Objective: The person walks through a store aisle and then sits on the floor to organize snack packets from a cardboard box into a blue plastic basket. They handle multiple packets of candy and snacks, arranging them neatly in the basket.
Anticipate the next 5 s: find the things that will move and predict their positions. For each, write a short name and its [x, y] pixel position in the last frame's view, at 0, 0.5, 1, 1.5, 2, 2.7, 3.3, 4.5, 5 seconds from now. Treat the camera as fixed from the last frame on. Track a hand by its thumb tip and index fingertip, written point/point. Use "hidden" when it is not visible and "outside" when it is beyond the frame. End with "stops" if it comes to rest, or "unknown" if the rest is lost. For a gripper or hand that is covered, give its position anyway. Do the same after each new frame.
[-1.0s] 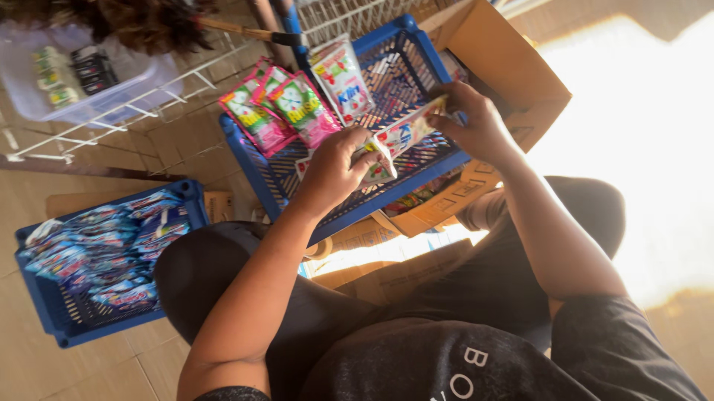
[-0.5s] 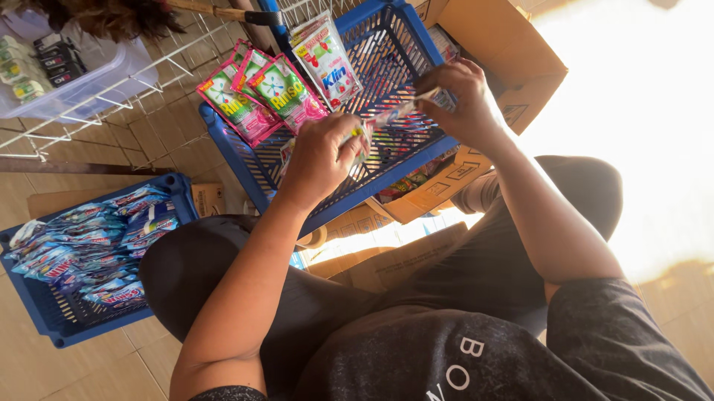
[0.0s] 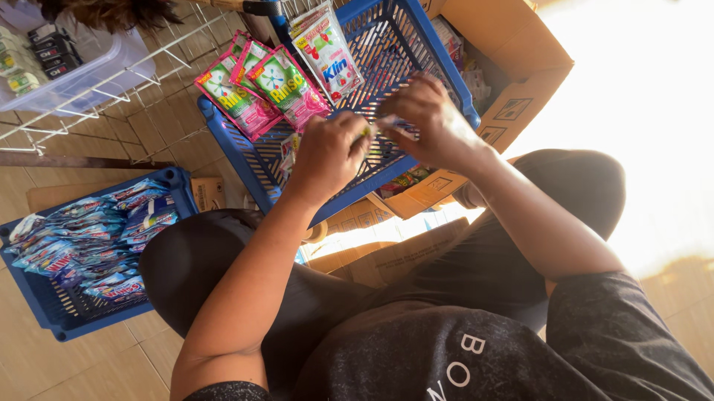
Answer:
strip of white Klin detergent sachets: [371, 131] [336, 137] [328, 143] [358, 157] [373, 180] [377, 161] [386, 137] [371, 161] [380, 170]
left hand: [372, 137]/[364, 135] [342, 123]/[337, 111] [332, 122]/[326, 107] [358, 151]/[362, 135] [367, 167]/[373, 159] [369, 140]/[376, 131] [372, 128]/[372, 123] [385, 148]/[380, 132] [367, 155]/[376, 148]
right hand: [384, 130]/[378, 117] [472, 73]/[473, 55] [471, 84]/[473, 67] [412, 127]/[409, 101] [377, 168]/[375, 158] [374, 136]/[373, 141] [386, 116]/[394, 89] [384, 160]/[377, 150] [388, 156]/[382, 148]

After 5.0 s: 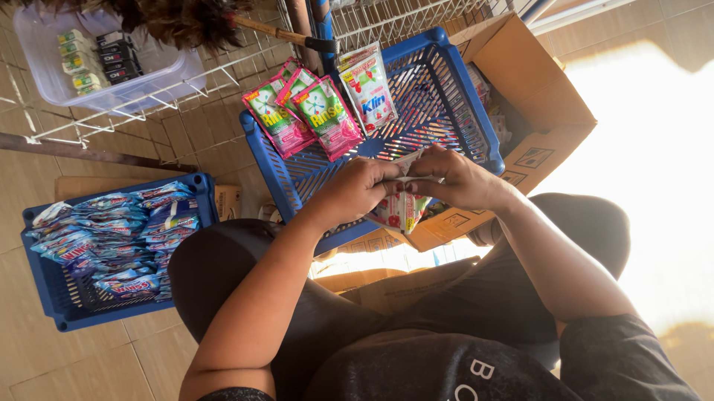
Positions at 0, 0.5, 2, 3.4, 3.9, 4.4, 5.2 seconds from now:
strip of white Klin detergent sachets: [402, 203] [401, 186] [398, 180] [395, 177] [398, 181] [402, 179] [407, 169]
left hand: [391, 187]/[400, 182] [400, 162]/[401, 161] [385, 192]/[388, 191] [372, 198]/[369, 199] [385, 194]/[389, 194] [394, 213]/[387, 197] [392, 176]/[399, 173]
right hand: [412, 191]/[406, 182] [410, 167]/[412, 165] [407, 194]/[401, 189] [395, 204]/[395, 200] [406, 195]/[398, 191] [410, 215]/[402, 186] [417, 172]/[413, 170]

